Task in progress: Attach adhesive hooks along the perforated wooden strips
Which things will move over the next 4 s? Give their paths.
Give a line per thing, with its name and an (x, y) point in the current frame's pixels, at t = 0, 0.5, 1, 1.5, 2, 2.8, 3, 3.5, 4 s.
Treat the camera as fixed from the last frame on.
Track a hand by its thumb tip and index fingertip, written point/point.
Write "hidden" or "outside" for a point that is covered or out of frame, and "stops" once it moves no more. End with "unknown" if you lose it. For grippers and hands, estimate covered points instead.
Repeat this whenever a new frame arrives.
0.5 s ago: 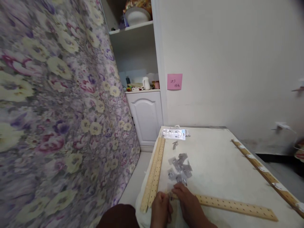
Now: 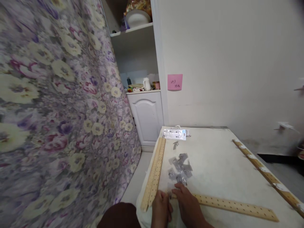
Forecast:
left hand: (167, 192)/(167, 199) (168, 190)/(167, 199) (167, 192)/(167, 201) (168, 190)/(170, 203) (168, 190)/(170, 204) (167, 191)/(168, 200) (167, 192)/(167, 200) (166, 192)/(167, 200) (173, 200)/(167, 188)
right hand: (181, 200)/(173, 192) (180, 201)/(171, 192) (180, 201)/(171, 191) (181, 201)/(171, 191) (179, 201)/(169, 192) (178, 200)/(170, 193) (178, 202)/(169, 194) (190, 206)/(178, 196) (206, 208)/(197, 199)

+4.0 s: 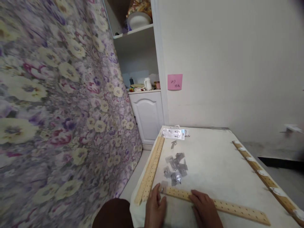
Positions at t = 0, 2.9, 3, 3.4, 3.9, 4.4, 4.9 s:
clear adhesive hook: hidden (187, 179) (187, 181) (184, 189) (180, 195) (176, 192) (175, 192)
left hand: (164, 196)/(160, 185) (164, 199)/(165, 202) unknown
right hand: (197, 206)/(189, 197) (192, 186)/(193, 191) (191, 189)/(193, 194) (188, 197)/(188, 203) (184, 200)/(184, 205) (186, 197)/(181, 197) (185, 197)/(177, 193)

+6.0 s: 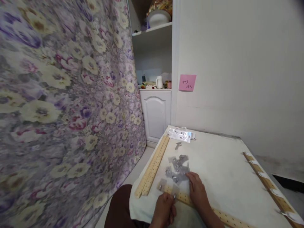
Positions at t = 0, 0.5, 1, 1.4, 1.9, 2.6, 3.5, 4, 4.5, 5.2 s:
clear adhesive hook: hidden hidden hidden hidden hidden hidden (189, 185) (191, 189) (191, 191) (193, 198)
left hand: (173, 194)/(175, 203) (172, 194)/(175, 201) (174, 193)/(176, 206) (173, 191)/(175, 203) (173, 191)/(175, 201) (172, 197)/(174, 203) (177, 204)/(175, 211) (192, 190)/(189, 193) (189, 190)/(188, 198) (194, 206)/(195, 213)
right hand: (192, 182)/(186, 175) (184, 198)/(177, 191) (182, 201)/(174, 195) (182, 203)/(173, 195) (182, 202)/(173, 194) (192, 192)/(187, 189) (194, 188)/(194, 193) (197, 198)/(194, 201) (200, 199)/(195, 199) (203, 202)/(197, 200)

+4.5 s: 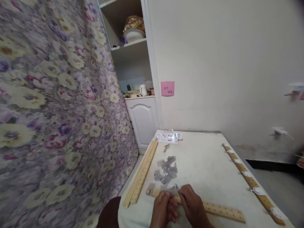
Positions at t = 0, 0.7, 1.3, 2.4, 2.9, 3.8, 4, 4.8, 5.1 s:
clear adhesive hook: (174, 190) (178, 196) stops
left hand: (170, 189)/(172, 197) (178, 203)/(181, 211) (178, 202)/(180, 211) (177, 201)/(180, 208) (177, 204)/(181, 211) (176, 203)/(180, 215) stops

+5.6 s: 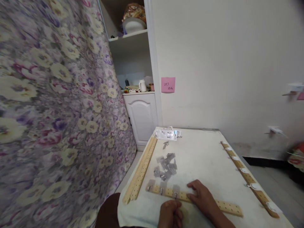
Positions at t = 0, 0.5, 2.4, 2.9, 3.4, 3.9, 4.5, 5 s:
clear adhesive hook: hidden hidden (164, 170) (173, 167) (190, 174) (187, 171) (189, 183) (189, 185)
clear adhesive hook: hidden hidden hidden (176, 168) (192, 173) (195, 176) (201, 176) (201, 176)
left hand: (177, 199)/(181, 205) (179, 202)/(181, 208) (161, 173)/(162, 175) (169, 166)/(170, 169) (185, 173)/(187, 177) (183, 171)/(183, 176) (183, 180)/(185, 185) (187, 183)/(192, 187)
right hand: (192, 195)/(187, 187) (192, 202)/(190, 199) (194, 189)/(191, 185) (194, 186)/(191, 183) (193, 179)/(195, 182) (200, 180)/(199, 183) (209, 175)/(205, 176) (190, 186)/(187, 182)

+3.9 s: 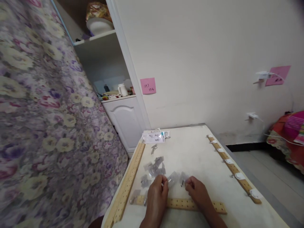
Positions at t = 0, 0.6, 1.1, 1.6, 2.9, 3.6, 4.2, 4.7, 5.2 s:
clear adhesive hook: (172, 179) (175, 192) (174, 195) (173, 194) (178, 207) (177, 205) (178, 204) stops
left hand: (167, 180)/(168, 186) (167, 191)/(170, 195) (171, 194)/(176, 197) (166, 193)/(170, 195) (177, 215)/(172, 218) (175, 216)/(174, 213) (177, 218)/(176, 213) stops
right hand: (187, 184)/(187, 187) (196, 177)/(193, 178) (175, 195)/(173, 191) (178, 195)/(176, 190) (177, 195)/(174, 196) (177, 193)/(174, 194) (179, 194)/(175, 194) (179, 194)/(176, 195) (185, 198)/(181, 196)

